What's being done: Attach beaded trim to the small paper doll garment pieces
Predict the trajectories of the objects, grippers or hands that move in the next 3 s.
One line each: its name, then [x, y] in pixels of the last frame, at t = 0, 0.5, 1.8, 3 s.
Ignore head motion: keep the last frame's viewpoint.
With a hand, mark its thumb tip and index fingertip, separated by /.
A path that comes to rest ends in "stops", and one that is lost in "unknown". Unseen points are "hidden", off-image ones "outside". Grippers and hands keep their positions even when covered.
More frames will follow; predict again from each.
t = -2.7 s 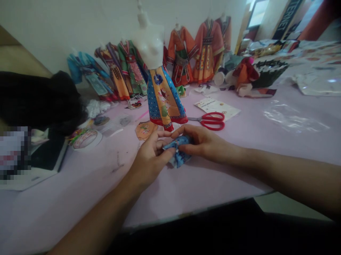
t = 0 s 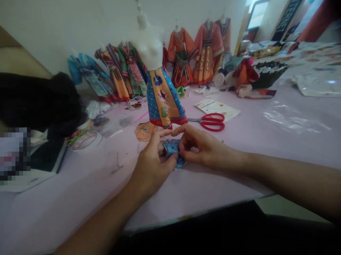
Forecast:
left hand: [180, 154]/[173, 133] [178, 155]/[174, 133] [174, 157]/[173, 130] [177, 150]/[168, 128]
right hand: [181, 157]/[173, 140] [180, 157]/[173, 140] [181, 158]/[169, 137] [184, 147]/[176, 127]

